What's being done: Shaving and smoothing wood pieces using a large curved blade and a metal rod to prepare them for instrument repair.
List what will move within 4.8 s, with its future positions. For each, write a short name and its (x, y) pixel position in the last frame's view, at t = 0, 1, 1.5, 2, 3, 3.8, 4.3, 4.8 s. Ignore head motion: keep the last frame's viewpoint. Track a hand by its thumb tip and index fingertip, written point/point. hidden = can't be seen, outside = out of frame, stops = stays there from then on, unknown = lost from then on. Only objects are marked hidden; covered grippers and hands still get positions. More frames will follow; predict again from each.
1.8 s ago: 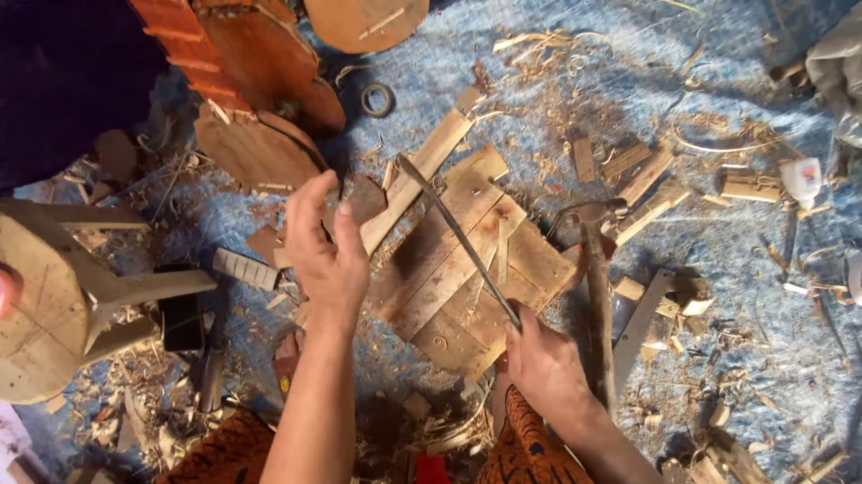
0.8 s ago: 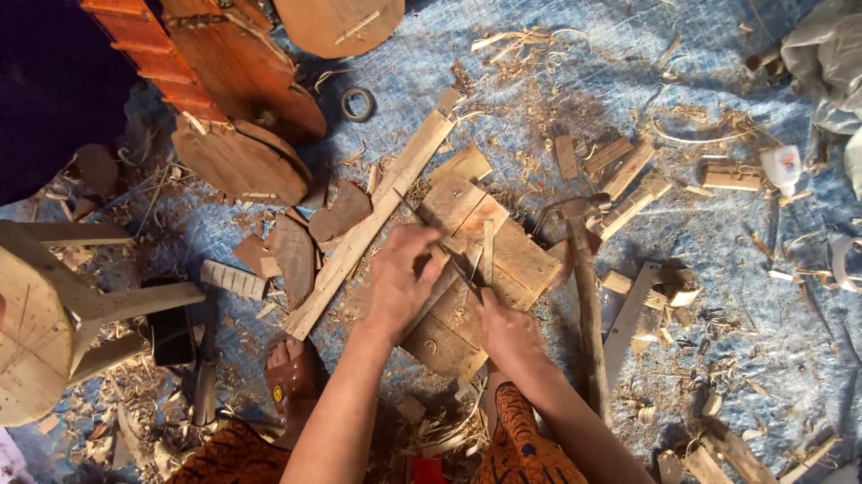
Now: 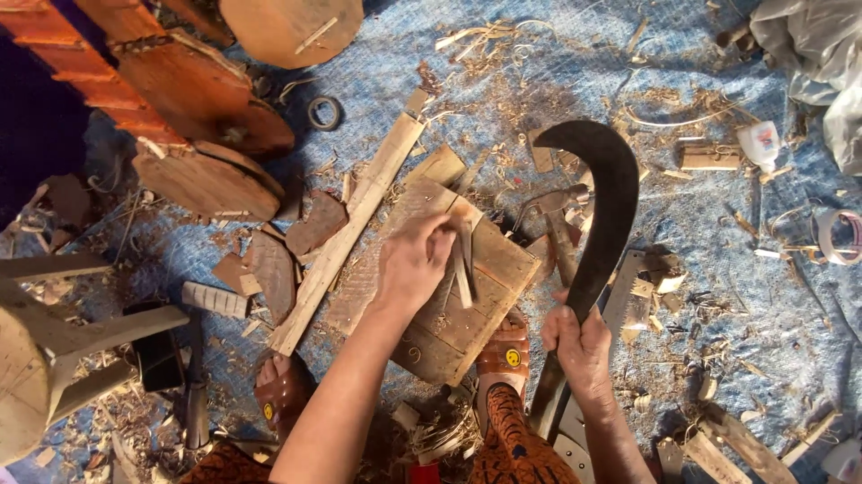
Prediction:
large curved billhook blade: (613, 215) (464, 253) (417, 255) (417, 253) (409, 268) (406, 264) stops
short wood strip: (454, 237) (398, 249) (388, 261) (388, 255) (383, 267) (377, 258) stops
left hand: (443, 236)/(447, 217) (396, 260)/(395, 247) (389, 265)/(389, 251) (389, 262)/(392, 250) (383, 260)/(383, 246) (325, 281)/(324, 259) (367, 275)/(357, 254) (349, 265)/(338, 228)
right hand: (564, 307)/(557, 295) (514, 341)/(512, 319) (470, 337)/(470, 306) (467, 333)/(470, 299) (463, 340)/(463, 305) (458, 330)/(458, 300) (457, 329)/(450, 294) (455, 323)/(446, 292)

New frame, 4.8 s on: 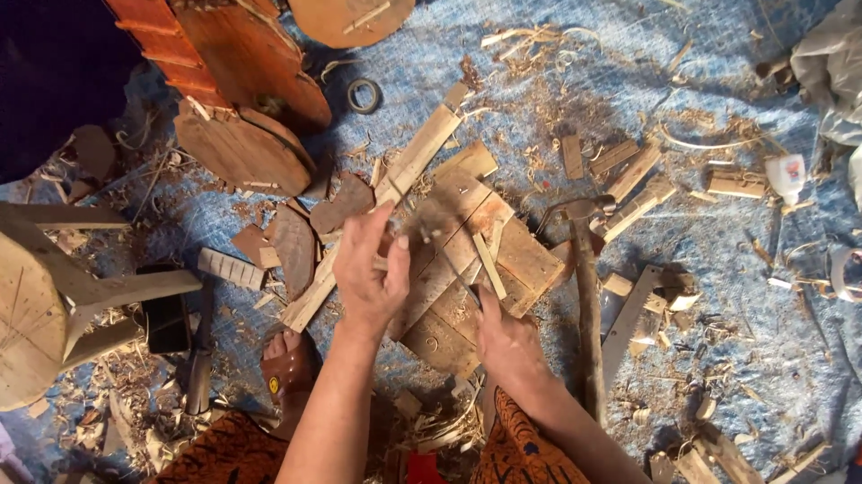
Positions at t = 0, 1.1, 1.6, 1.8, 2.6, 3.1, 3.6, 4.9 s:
large curved billhook blade: (439, 249) (608, 239) (595, 246) (580, 251) (513, 236) (477, 238) (462, 244) (492, 225)
short wood strip: (434, 237) (476, 281) (490, 301) stops
flat pale wood strip: (489, 265) (489, 265) (495, 281) (489, 247) (443, 244) (452, 245) (441, 246) (431, 248)
left hand: (406, 238)/(400, 202) (472, 267)/(464, 282) (503, 244)/(489, 242) (475, 215)/(476, 222) (440, 256)/(440, 232) (453, 250)/(457, 235) (446, 247)/(447, 238) (416, 278)/(417, 258)
right hand: (484, 314)/(479, 284) (581, 306)/(571, 304) (569, 322)/(580, 308) (570, 328)/(570, 317) (549, 325)/(547, 296) (506, 319)/(508, 292) (498, 316)/(504, 285) (517, 319)/(522, 297)

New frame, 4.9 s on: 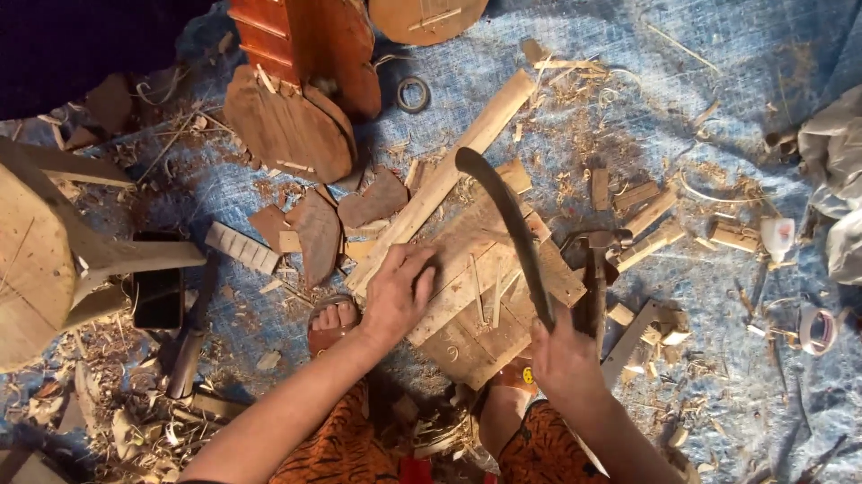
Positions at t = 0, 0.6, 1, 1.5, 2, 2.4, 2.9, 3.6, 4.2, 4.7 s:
large curved billhook blade: (517, 229) (477, 250) (462, 243) (489, 255) (574, 234) (570, 235) (585, 235) (582, 234) (594, 230) (593, 229)
flat pale wood strip: (488, 237) (488, 237) (494, 245) (505, 258) (536, 251) (540, 246) (540, 246) (552, 254) (566, 270) (566, 270)
left hand: (432, 270)/(436, 249) (446, 280)/(447, 248) (493, 282)/(502, 267) (483, 272)/(500, 261) (502, 263)/(506, 265) (504, 284)/(504, 276) (504, 269)/(500, 275) (515, 271)/(515, 266) (513, 264)/(513, 264) (514, 246)/(516, 238)
right hand: (531, 323)/(535, 302) (502, 323)/(501, 299) (500, 317)/(495, 293) (504, 323)/(503, 304) (555, 308)/(549, 306) (556, 313)/(551, 293) (568, 313)/(562, 289) (564, 314)/(558, 289) (576, 311)/(566, 288) (576, 309)/(563, 291)

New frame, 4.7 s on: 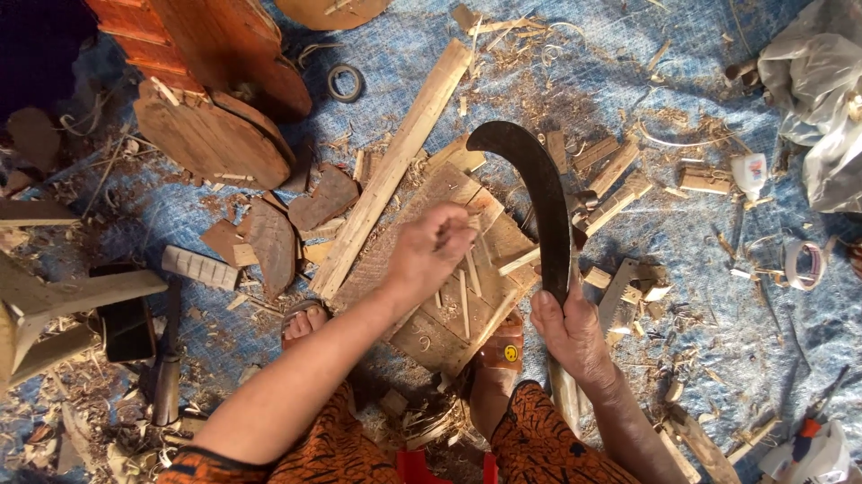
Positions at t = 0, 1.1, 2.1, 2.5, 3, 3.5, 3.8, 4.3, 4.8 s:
large curved billhook blade: (550, 202) (422, 232) (423, 233) (430, 227) (447, 214) (441, 247) (444, 242) (543, 208) (608, 202)
thin split wood stick: (467, 215) (394, 226) (402, 229) (404, 233) hidden hidden hidden (437, 258) (461, 273)
left hand: (470, 232)/(472, 222) (397, 229)/(397, 227) (406, 229)/(408, 222) (412, 241)/(404, 225) (378, 245)/(381, 233) (440, 229)/(427, 192) (443, 207)/(449, 197) (407, 230)/(427, 239) (438, 285)/(443, 279)
right hand: (542, 290)/(527, 272) (466, 300)/(461, 272) (468, 305)/(464, 285) (475, 302)/(471, 282) (479, 297)/(480, 272) (474, 294)/(464, 267) (466, 296)/(463, 272) (545, 282)/(533, 259) (582, 287)/(572, 271)

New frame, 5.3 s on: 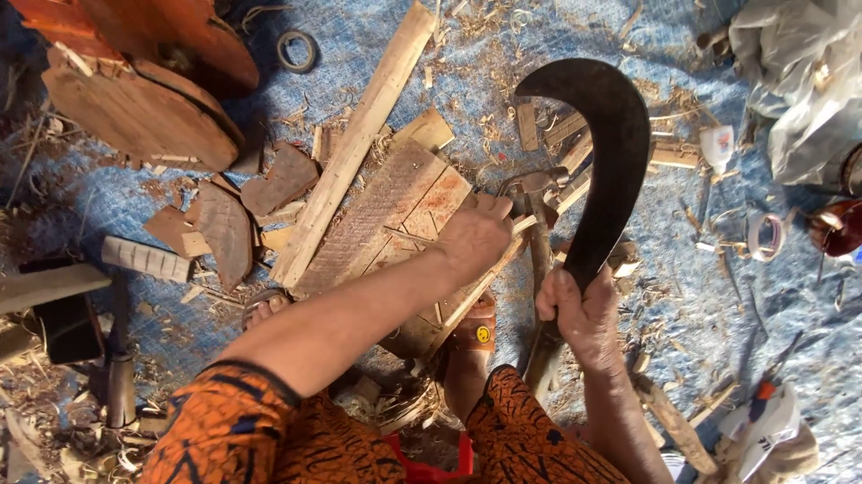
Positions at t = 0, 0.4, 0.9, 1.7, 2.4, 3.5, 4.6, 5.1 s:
large curved billhook blade: (620, 161) (538, 175) (387, 202) (374, 216) (374, 227) (392, 238) (477, 182) (412, 216)
flat pale wood strip: (520, 225) (375, 168) (347, 214) (349, 218) (346, 224) (367, 232) (391, 244) (325, 224)
left hand: (494, 230)/(497, 230) (391, 192)/(396, 191) (356, 218)/(357, 213) (356, 220)/(356, 207) (357, 220)/(362, 216) (371, 215)/(375, 209) (355, 220)/(371, 223) (330, 224)/(330, 219)
right hand: (566, 268)/(559, 250) (514, 280)/(514, 261) (431, 284)/(427, 261) (428, 286)/(419, 263) (430, 291)/(424, 258) (427, 284)/(415, 261) (485, 267)/(472, 248) (443, 288)/(439, 268)

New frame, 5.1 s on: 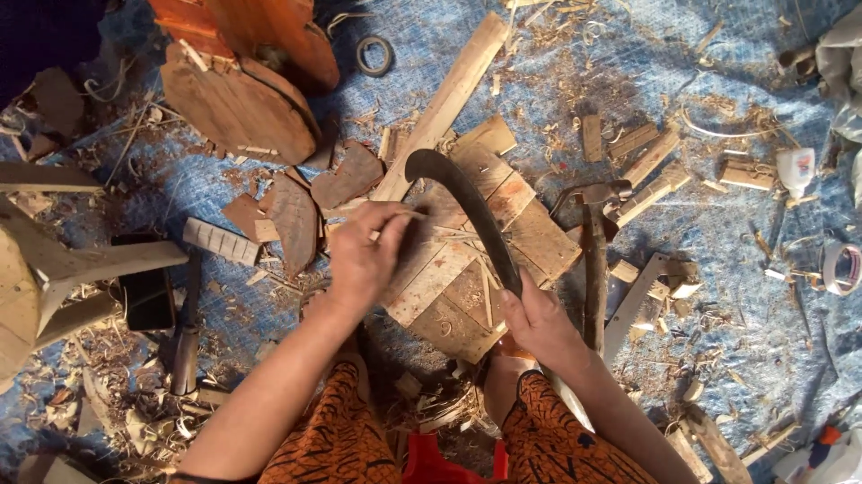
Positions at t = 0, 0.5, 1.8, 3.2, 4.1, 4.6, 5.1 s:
large curved billhook blade: (481, 218) (461, 217) (455, 220) (460, 234) (577, 184) (596, 189) (579, 191)
flat pale wood strip: (408, 214) (429, 212) (437, 213) (447, 220) (477, 215) (492, 212) (475, 198)
left hand: (407, 215)/(408, 210) (430, 214)/(432, 211) (435, 210)/(436, 208) (438, 206)/(444, 199) (454, 251)/(466, 248) (486, 219)/(499, 220) (457, 209)/(462, 204)
right hand: (502, 293)/(500, 273) (503, 292)/(495, 271) (498, 296)/(495, 275) (494, 282)/(486, 261) (569, 261)/(563, 239) (581, 273)/(570, 245) (568, 280)/(563, 261)

